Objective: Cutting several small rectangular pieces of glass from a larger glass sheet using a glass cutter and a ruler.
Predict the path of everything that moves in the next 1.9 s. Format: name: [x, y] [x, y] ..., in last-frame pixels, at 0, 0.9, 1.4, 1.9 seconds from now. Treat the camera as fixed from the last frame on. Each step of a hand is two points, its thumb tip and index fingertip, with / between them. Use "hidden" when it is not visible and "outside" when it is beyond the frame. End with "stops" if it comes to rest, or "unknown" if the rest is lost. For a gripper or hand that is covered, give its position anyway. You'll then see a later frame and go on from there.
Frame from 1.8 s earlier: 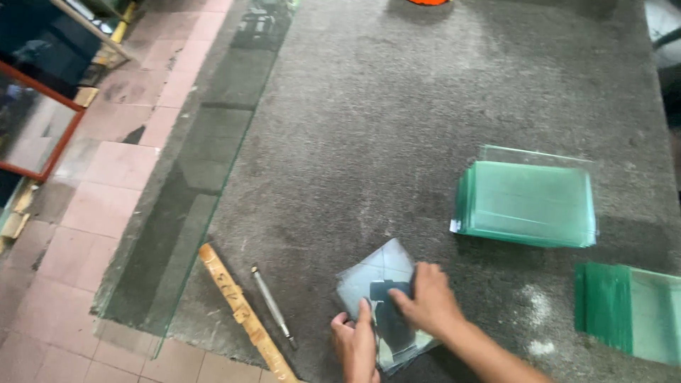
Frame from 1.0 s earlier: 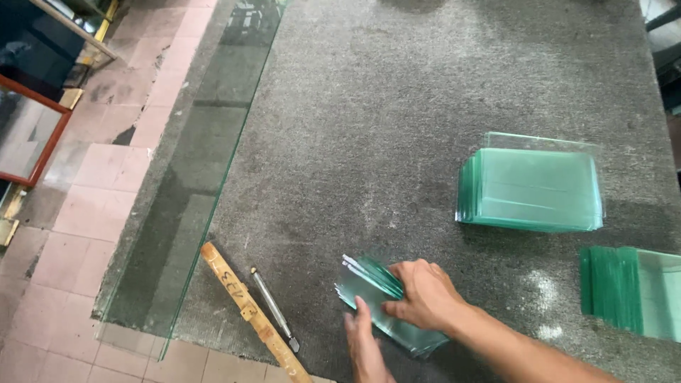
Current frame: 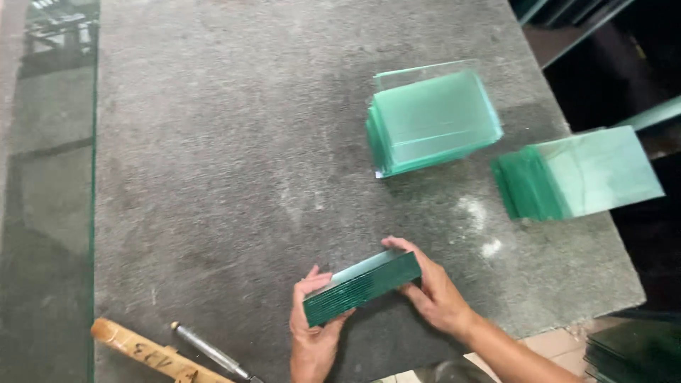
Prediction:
small stack of glass rectangles: [362, 285] [417, 224] [414, 228] hidden
left hand: [356, 303]/[327, 279] [398, 235]/[370, 221] [396, 240]/[368, 226] outside
right hand: [395, 287]/[392, 240] [456, 222]/[486, 192] [432, 251]/[464, 224] [301, 318]/[294, 297]

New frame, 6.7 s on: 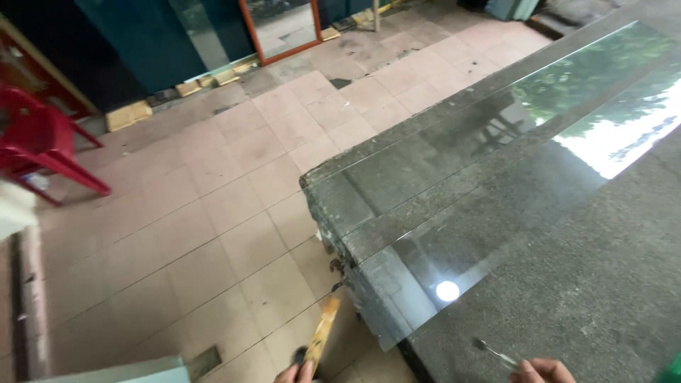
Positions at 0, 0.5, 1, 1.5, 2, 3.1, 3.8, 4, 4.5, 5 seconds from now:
wooden ruler: hidden [305, 331] [308, 317] [308, 301] [311, 303] [302, 303] [304, 300] [303, 301] [305, 304] [308, 317]
metal glass cutter: hidden hidden [500, 367] [410, 338] [453, 291] [427, 255] [413, 247] [413, 247] [409, 251] [418, 268]

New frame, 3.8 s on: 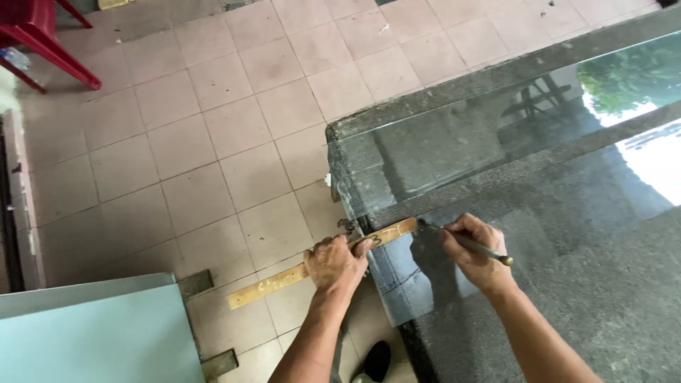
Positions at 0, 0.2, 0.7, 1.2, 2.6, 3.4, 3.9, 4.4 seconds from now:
wooden ruler: [323, 263] [323, 264] [324, 267] [325, 282] [416, 309] [322, 266] [326, 259] [323, 264]
metal glass cutter: [465, 242] [465, 242] [458, 245] [464, 266] outside [532, 346] [461, 239] [453, 241]
left hand: [367, 241]/[345, 253] [369, 243]/[346, 256] [370, 243]/[347, 259] [374, 260]/[351, 271] [427, 340]/[425, 326] [366, 244]/[345, 256] stops
right hand: [443, 233]/[447, 237] [442, 233]/[448, 239] [436, 237]/[445, 241] [441, 257]/[451, 259] outside [501, 324]/[503, 324] [435, 231]/[446, 236] [432, 234]/[444, 236]

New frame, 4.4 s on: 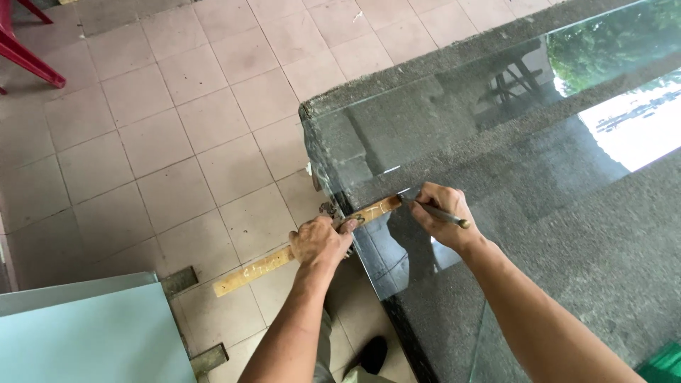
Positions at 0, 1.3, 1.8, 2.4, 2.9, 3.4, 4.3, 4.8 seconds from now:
wooden ruler: [309, 246] [320, 260] [317, 260] [313, 260] [310, 238] [311, 238] [337, 308] [342, 233]
metal glass cutter: [436, 212] [483, 367] [500, 346] [520, 318] [445, 211] [440, 203] [479, 299] [521, 351]
left hand: [355, 222]/[333, 233] [338, 238]/[333, 240] unknown
right hand: [415, 207]/[427, 208] [482, 354]/[493, 368] unknown

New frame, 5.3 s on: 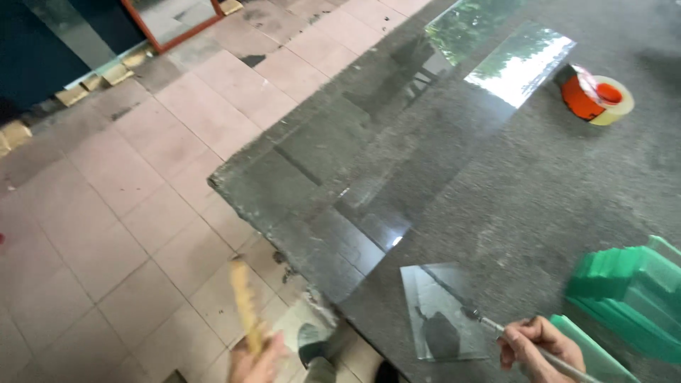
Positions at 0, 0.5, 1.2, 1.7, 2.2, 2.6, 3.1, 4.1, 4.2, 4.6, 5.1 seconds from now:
wooden ruler: [349, 284] [411, 303] [268, 282] [269, 285] [303, 336] [319, 300] [277, 328] [275, 300] [269, 293] [268, 285] [276, 292]
metal glass cutter: [529, 346] [544, 331] [364, 213] [361, 216] [411, 267] [468, 309] [493, 350] [467, 277] [423, 255] [360, 212] [369, 220]
right hand: [513, 333]/[518, 341] [518, 308]/[520, 315] [346, 213]/[355, 215] [344, 219]/[353, 218] [387, 264]/[396, 263] [437, 301]/[445, 303] [484, 346]/[493, 351] [439, 271]/[442, 272] [400, 251]/[406, 252] [340, 214]/[348, 216] [350, 223]/[360, 223]

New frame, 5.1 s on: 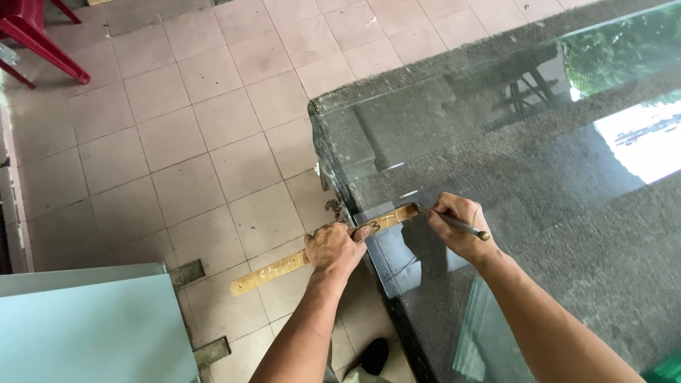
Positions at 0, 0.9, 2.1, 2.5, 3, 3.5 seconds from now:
wooden ruler: [325, 250] [355, 276] [458, 322] [400, 300] [353, 265] [327, 229]
metal glass cutter: [453, 221] [506, 372] outside outside outside [490, 345]
long glass strip: [537, 186] [560, 193] [605, 238] [605, 238] [567, 216] [520, 198]
left hand: [368, 230]/[346, 247] [380, 251]/[364, 261] [474, 333]/[464, 329] [423, 308]/[405, 308] [377, 240]/[362, 245] [343, 230]/[328, 227]
right hand: [430, 215]/[441, 220] [480, 347]/[488, 355] outside [541, 374]/[532, 370] outside [463, 322]/[468, 324]

